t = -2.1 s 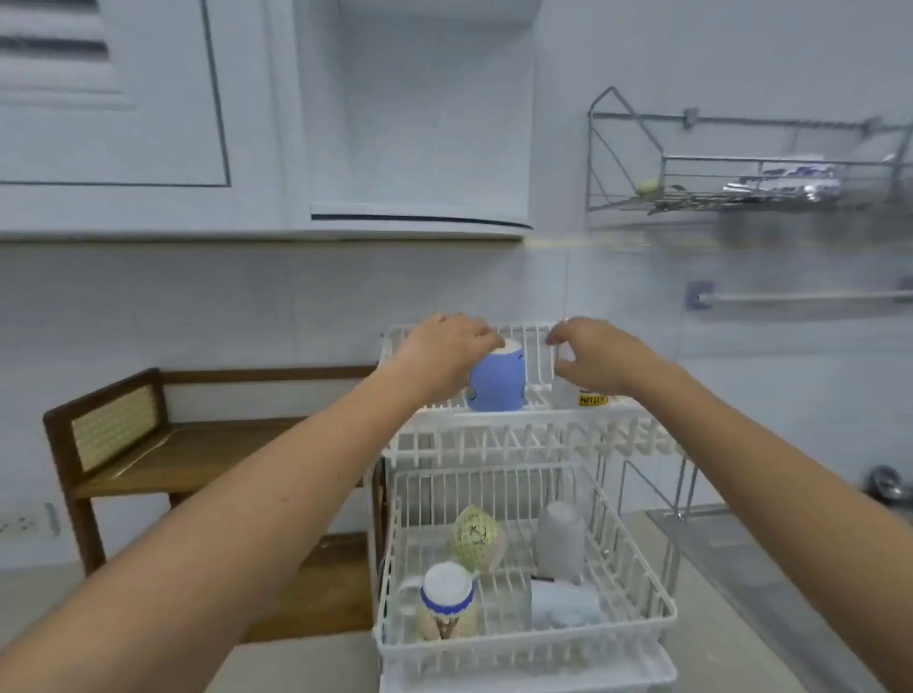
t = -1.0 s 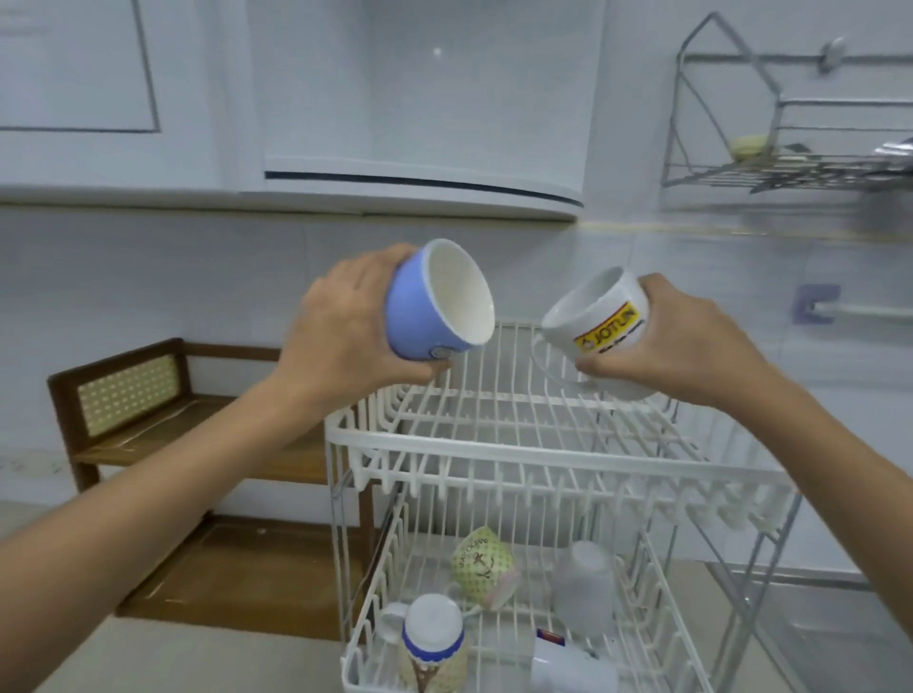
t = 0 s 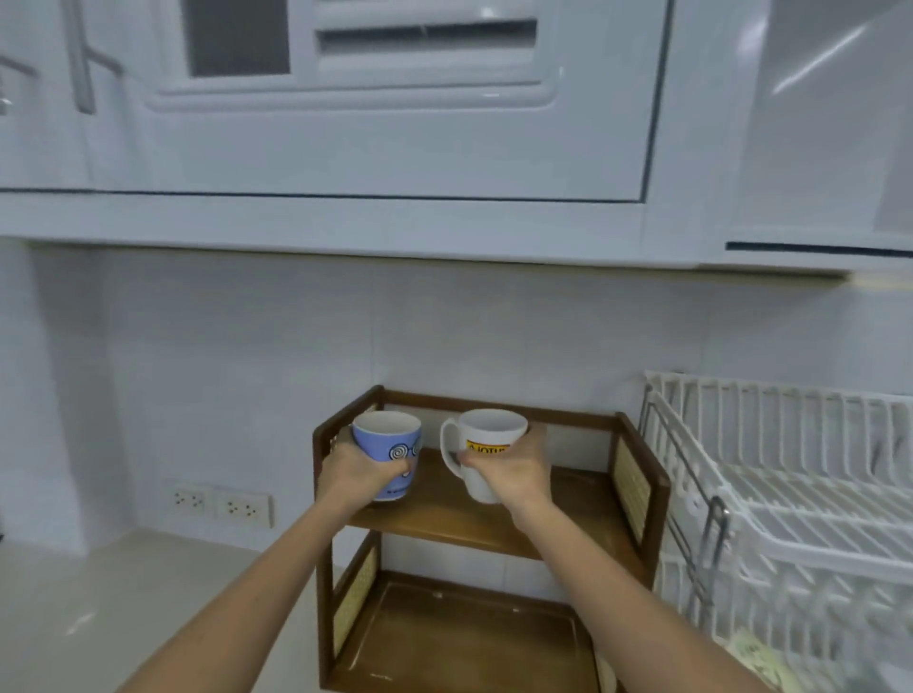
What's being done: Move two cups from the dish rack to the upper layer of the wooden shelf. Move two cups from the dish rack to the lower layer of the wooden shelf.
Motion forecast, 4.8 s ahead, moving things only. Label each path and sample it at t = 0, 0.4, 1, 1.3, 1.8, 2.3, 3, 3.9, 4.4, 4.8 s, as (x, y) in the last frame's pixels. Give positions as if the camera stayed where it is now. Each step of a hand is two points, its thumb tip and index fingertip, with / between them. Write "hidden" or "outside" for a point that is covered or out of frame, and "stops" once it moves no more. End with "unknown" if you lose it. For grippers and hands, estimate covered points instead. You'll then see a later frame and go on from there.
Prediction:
cream Eiffel Tower cup: outside outside outside outside outside outside (412, 674) (396, 615) stops
small white cup with red and blue print: outside outside outside outside outside outside outside (468, 629) stops
left hand: (412, 460)/(371, 436) (423, 466)/(393, 444) (486, 560)/(477, 512) outside outside outside (435, 691)/(387, 620) (425, 637)/(371, 592) outside outside
right hand: (452, 451)/(506, 431) (453, 465)/(506, 447) (552, 596)/(583, 521) outside outside outside outside (453, 645)/(480, 611) outside outside

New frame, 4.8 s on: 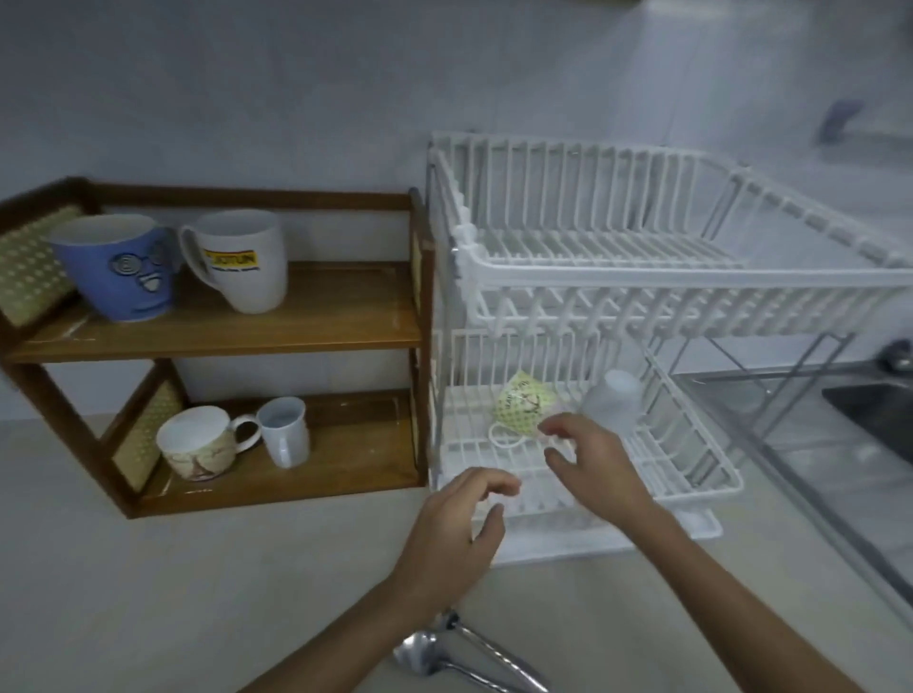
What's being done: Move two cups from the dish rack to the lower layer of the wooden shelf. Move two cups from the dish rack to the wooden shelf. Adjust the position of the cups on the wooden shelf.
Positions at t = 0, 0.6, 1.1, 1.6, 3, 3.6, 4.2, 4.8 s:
green patterned cup: (524, 404) (521, 394) (547, 426) (404, 553) (316, 431) (364, 421) (353, 430) (353, 430)
white Jotun mug: (611, 403) (621, 394) (627, 398) (573, 485) (292, 258) stops
left hand: (505, 500)/(523, 478) (544, 386)/(479, 411) (567, 422)/(510, 410) (409, 608)/(370, 479) (348, 458)/(303, 400) (393, 447)/(348, 401) (357, 475)/(336, 427) (108, 229)/(112, 176)
right hand: (554, 448)/(546, 422) (609, 410)/(585, 382) (618, 424)/(641, 378) (554, 570)/(536, 436) (343, 446)/(358, 406) (347, 581)/(392, 502) (345, 577)/(389, 500) (222, 319)/(223, 312)

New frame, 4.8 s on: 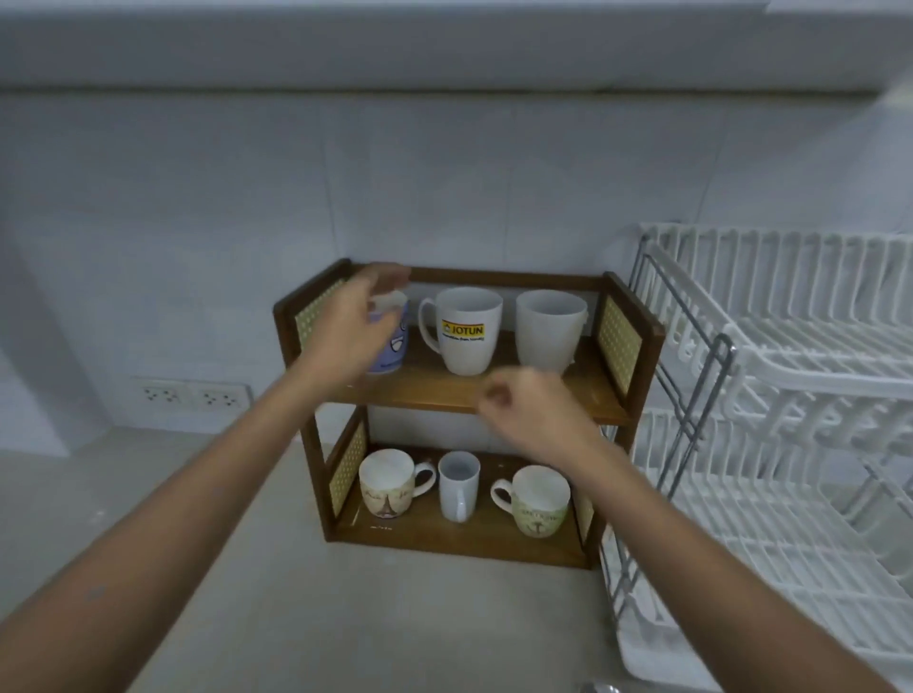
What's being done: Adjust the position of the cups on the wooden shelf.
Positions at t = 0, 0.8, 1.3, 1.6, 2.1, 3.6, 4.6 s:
left hand: (403, 308)/(410, 267) (386, 332)/(396, 287) (418, 314)/(377, 291) (405, 318)/(384, 286) (503, 311)/(470, 294) (388, 489)/(416, 471) (382, 507)/(413, 460)
right hand: (473, 386)/(467, 378) (449, 334)/(470, 306) (448, 330)/(467, 299) (448, 328)/(466, 295) (530, 323)/(542, 293) (460, 483)/(453, 476) (451, 490)/(441, 458)

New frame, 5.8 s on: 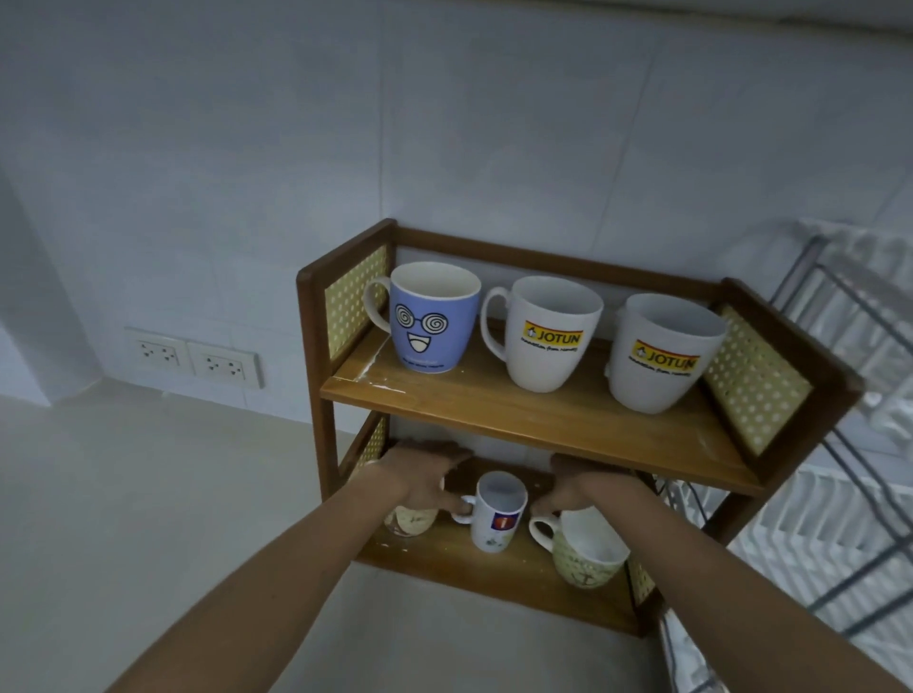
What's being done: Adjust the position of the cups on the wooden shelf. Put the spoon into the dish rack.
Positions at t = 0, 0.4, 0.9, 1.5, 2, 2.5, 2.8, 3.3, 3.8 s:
cream Eiffel Tower cup: (409, 512) (405, 490) stops
metal spoon: hidden hidden hidden hidden outside outside outside outside (856, 672)
metal spoon: hidden hidden hidden hidden outside outside outside outside (792, 664)
left hand: (475, 510)/(476, 456) (509, 522)/(510, 471) (501, 525)/(515, 475) (510, 540)/(519, 470) (564, 689)/(565, 602) outside outside outside (774, 652)/(789, 663)
right hand: (527, 513)/(555, 473) (554, 541)/(574, 503) (578, 565)/(557, 492) (567, 556)/(576, 488) outside/(636, 630) outside outside outside (823, 668)/(822, 666)

